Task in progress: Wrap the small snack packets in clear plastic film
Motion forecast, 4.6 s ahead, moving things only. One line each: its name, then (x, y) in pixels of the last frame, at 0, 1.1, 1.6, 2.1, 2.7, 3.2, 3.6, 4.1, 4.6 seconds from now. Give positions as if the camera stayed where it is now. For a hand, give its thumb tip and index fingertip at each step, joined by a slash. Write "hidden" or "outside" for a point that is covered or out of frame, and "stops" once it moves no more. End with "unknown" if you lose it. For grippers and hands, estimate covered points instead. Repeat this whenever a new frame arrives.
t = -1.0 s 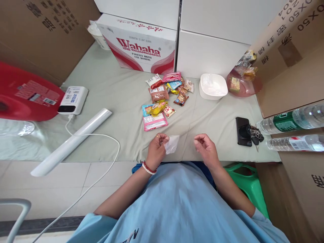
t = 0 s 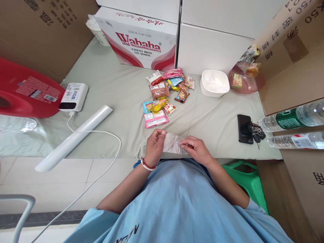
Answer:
clear plastic film sheet: (173, 144) (189, 147) (198, 144) (203, 145) (185, 134) (185, 133) (189, 132) (188, 136) (177, 134)
left hand: (166, 131)/(165, 135) (180, 145)/(177, 148) (188, 153)/(186, 147) (195, 159)/(194, 147) (187, 146)/(182, 144) (181, 144)/(177, 141) (175, 141)/(172, 142) (187, 144)/(181, 135) (160, 136)/(156, 138)
right hand: (181, 146)/(179, 145) (208, 145)/(208, 151) (211, 141)/(215, 146) (211, 139)/(215, 145) (204, 139)/(203, 132) (196, 142)/(195, 142) (203, 139)/(204, 140) (198, 143)/(199, 147) (197, 142)/(197, 145)

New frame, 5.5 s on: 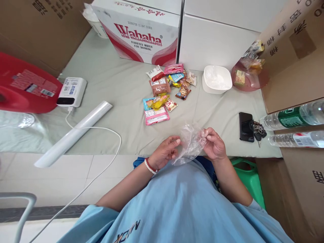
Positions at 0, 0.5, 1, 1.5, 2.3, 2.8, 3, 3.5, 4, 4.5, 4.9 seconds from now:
clear plastic film sheet: (189, 144) (192, 144) (177, 132) (175, 138) (174, 137) (174, 138) (179, 136) (181, 137) (179, 136) (185, 136) (189, 134)
left hand: (182, 140)/(181, 140) (178, 142)/(174, 144) (150, 127)/(146, 128) (170, 135)/(167, 140) (182, 142)/(181, 143) (149, 148)/(142, 139) (163, 133)/(147, 117) (159, 123)/(157, 128) (155, 122)/(152, 122) (169, 135)/(169, 125) (167, 138)/(169, 129)
right hand: (207, 137)/(206, 137) (212, 137)/(212, 137) (210, 134)/(209, 133) (196, 143)/(190, 139) (188, 133)/(188, 130) (199, 133)/(198, 134) (197, 136)/(196, 137) (207, 143)/(206, 144) (200, 129)/(201, 131) (209, 131)/(209, 133) (202, 109)/(201, 111)

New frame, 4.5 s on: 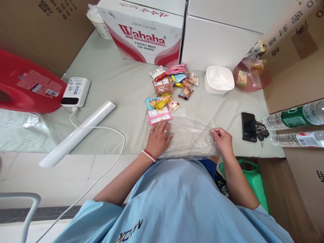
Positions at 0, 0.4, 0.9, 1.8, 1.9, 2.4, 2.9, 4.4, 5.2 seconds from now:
pink snack packet: (177, 70) (177, 70) (172, 70) (185, 135) stops
pink snack packet with white label: (160, 115) (160, 115) (160, 115) (160, 115) (160, 115) (160, 115) (152, 118) (184, 133) (189, 132)
left hand: (172, 134)/(172, 125) (170, 138)/(172, 128) (171, 138)/(173, 129) (170, 138)/(173, 128) (170, 138)/(173, 128) (171, 140)/(173, 128) (171, 140)/(172, 129) (170, 139)/(171, 127) (153, 156)/(168, 147)
right hand: (211, 130)/(211, 132) (205, 109)/(204, 110) (175, 74)/(177, 69) (185, 141)/(182, 128) (186, 142)/(183, 129) (175, 132)/(172, 126) (150, 121)/(148, 112) (186, 140)/(178, 125) (207, 160)/(202, 139)

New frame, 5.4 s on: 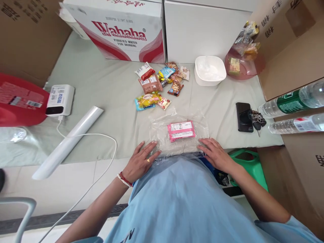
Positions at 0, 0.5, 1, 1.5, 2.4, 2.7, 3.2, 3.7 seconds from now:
clear plastic film sheet: (180, 134) (177, 128) (179, 127) (180, 128) (177, 130) (181, 130) (189, 131) (184, 132)
left hand: (152, 158)/(160, 153) (151, 131)/(150, 134) (169, 139)/(177, 131) (180, 133)/(183, 130) (153, 128)/(152, 125) (167, 125)/(163, 118) (179, 134)/(179, 134) (181, 144)/(187, 134)
right hand: (205, 155)/(197, 148) (203, 122)/(201, 123) (193, 112)/(189, 105) (183, 110)/(182, 110) (188, 139)/(174, 137) (186, 141)/(174, 137) (183, 146)/(177, 141) (198, 132)/(199, 130)

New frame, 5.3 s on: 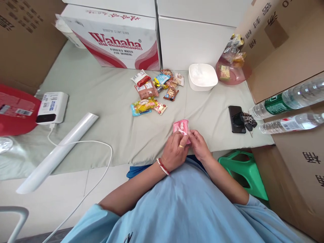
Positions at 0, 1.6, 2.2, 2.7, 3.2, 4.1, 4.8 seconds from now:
clear plastic film sheet: (181, 130) (236, 75) stops
pink snack packet: (181, 129) (236, 74) stops
pink snack packet with white label: (181, 133) (235, 78) stops
clear plastic film sheet: hidden (201, 74) (203, 75) (201, 74) (201, 75) (169, 145) (166, 151)
left hand: (186, 146)/(191, 135) (149, 148)/(149, 141) (149, 148)/(150, 141) (149, 149)/(150, 142) (149, 149)/(150, 142) (172, 146)/(169, 139) (160, 151)/(157, 151)

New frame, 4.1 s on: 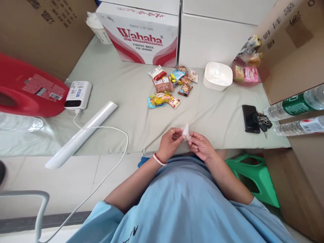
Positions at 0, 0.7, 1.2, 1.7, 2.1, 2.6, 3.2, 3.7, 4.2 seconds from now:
clear plastic film sheet: (186, 134) (185, 138) (179, 145) (186, 147) (185, 140) (182, 132) (187, 143) (183, 145) (182, 135)
left hand: (187, 138)/(183, 131) (176, 140)/(172, 141) (172, 139)/(167, 142) (177, 139)/(177, 138) (172, 137)/(170, 142) (157, 129)/(154, 133) (173, 139)/(170, 132) (175, 139)/(170, 139) (159, 128)/(156, 134)
right hand: (189, 136)/(190, 137) (199, 134)/(198, 134) (190, 143)/(192, 134) (189, 138)/(186, 138) (197, 133)/(195, 132) (206, 132)/(207, 130) (207, 136)/(205, 131) (189, 139)/(186, 135) (208, 131)/(207, 135)

